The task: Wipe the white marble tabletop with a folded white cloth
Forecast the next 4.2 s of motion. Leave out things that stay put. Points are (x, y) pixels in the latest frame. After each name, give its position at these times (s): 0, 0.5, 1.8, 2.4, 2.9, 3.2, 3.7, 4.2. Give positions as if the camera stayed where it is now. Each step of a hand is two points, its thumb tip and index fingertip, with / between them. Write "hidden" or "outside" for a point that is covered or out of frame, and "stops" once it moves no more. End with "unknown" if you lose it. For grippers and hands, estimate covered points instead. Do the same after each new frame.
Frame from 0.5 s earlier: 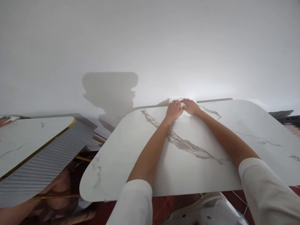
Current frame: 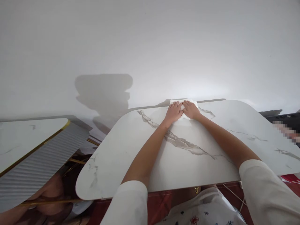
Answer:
folded white cloth: (183, 109) (184, 112) (197, 112) (203, 111) (208, 121) (211, 137) (204, 161) (196, 128)
left hand: (181, 110)/(182, 104) (182, 113)/(183, 106) (195, 114)/(195, 106) (202, 113)/(202, 106) (207, 124)/(206, 114) (211, 140)/(209, 127) (205, 167)/(201, 146) (194, 132)/(193, 121)
right hand: (184, 108)/(182, 103) (185, 111)/(183, 105) (198, 112)/(195, 106) (204, 112)/(202, 105) (210, 122)/(206, 113) (213, 138)/(208, 126) (208, 161)/(199, 144) (197, 130)/(193, 120)

